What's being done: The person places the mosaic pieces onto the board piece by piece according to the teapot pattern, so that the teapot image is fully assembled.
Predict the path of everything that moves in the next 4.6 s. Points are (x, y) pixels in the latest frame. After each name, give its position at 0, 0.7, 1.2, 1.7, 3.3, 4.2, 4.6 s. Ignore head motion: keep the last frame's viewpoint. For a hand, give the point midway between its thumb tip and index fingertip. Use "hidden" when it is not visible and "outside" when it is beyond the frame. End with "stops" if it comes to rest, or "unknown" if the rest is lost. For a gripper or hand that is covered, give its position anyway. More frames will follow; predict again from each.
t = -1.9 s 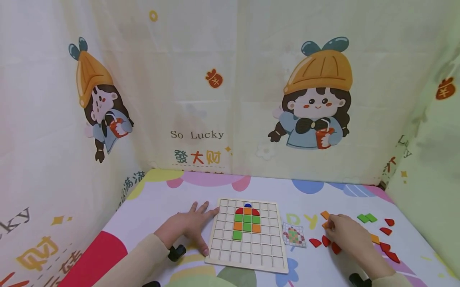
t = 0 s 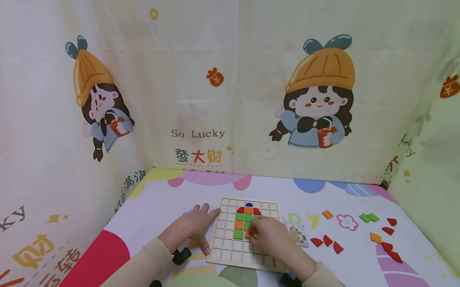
green square tile: (373, 217) (373, 217) (373, 217) (373, 217) (363, 221) (324, 223) (304, 225)
right hand: (249, 240) (248, 242) (260, 238) (302, 235) (365, 228) (322, 227) (301, 231)

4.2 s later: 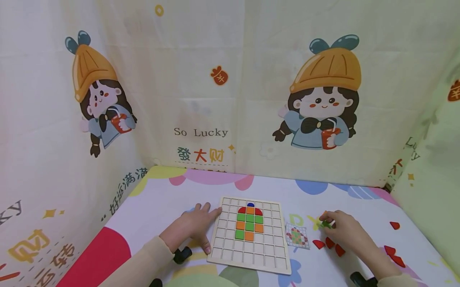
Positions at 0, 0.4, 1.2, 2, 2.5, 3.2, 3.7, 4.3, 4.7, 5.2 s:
green square tile: (326, 225) (306, 227) (268, 233) (258, 237) stops
orange square tile: (329, 216) (329, 216) (329, 216) (329, 216) (329, 216) (328, 216) (328, 216) (325, 219) (322, 221) (315, 221)
right hand: (325, 229) (303, 232) (264, 240) (260, 244) (272, 246) (313, 220) (334, 219) (329, 224) (325, 226) (318, 227)

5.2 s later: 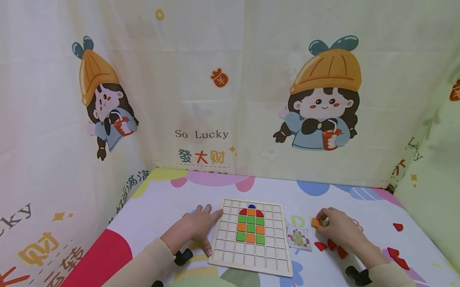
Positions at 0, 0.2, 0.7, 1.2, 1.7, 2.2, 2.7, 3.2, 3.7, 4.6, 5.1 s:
orange square tile: (316, 222) (311, 221) (287, 226) (256, 237) (240, 251) (239, 248) stops
right hand: (319, 228) (313, 226) (289, 233) (259, 244) (241, 257) (240, 253) (239, 253) (238, 254) (253, 256) (318, 234) (332, 234)

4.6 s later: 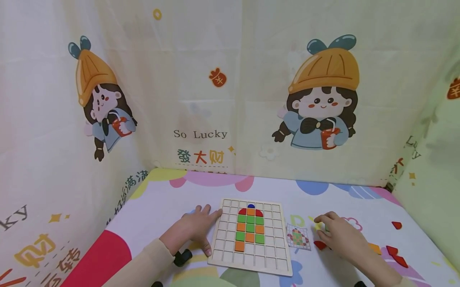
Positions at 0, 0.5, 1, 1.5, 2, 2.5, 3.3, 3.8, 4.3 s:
green square tile: (327, 229) (330, 226) (328, 227) (314, 224) (289, 231) (262, 239) (249, 243) (246, 247) hidden
right hand: (317, 232) (331, 232) (328, 233) (312, 229) (288, 237) (263, 246) (247, 251) (245, 252) (243, 260)

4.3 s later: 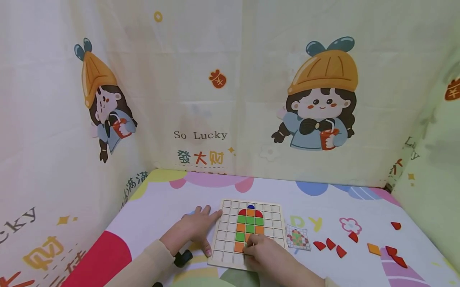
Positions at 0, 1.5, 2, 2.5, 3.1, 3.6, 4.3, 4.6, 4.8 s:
orange square tile: (374, 249) hidden hidden hidden (321, 248) (288, 246) (255, 245) (256, 250) (258, 255)
right hand: (243, 262) (363, 265) unknown

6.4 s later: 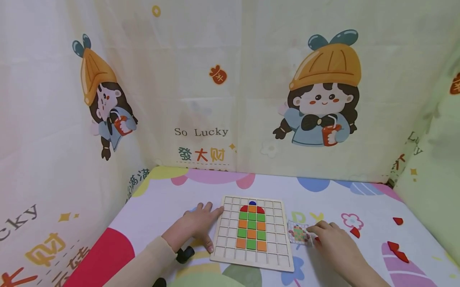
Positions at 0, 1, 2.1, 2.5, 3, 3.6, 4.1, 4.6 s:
red quarter-circle tile: hidden (307, 236) (272, 247) stops
red quarter-circle tile: (333, 241) (333, 241) (333, 241) (337, 243) (341, 244) (310, 238) (289, 228) (280, 237)
right hand: (310, 243) (304, 240) (271, 249) (320, 240) (338, 255) (311, 241) (287, 231) (282, 238)

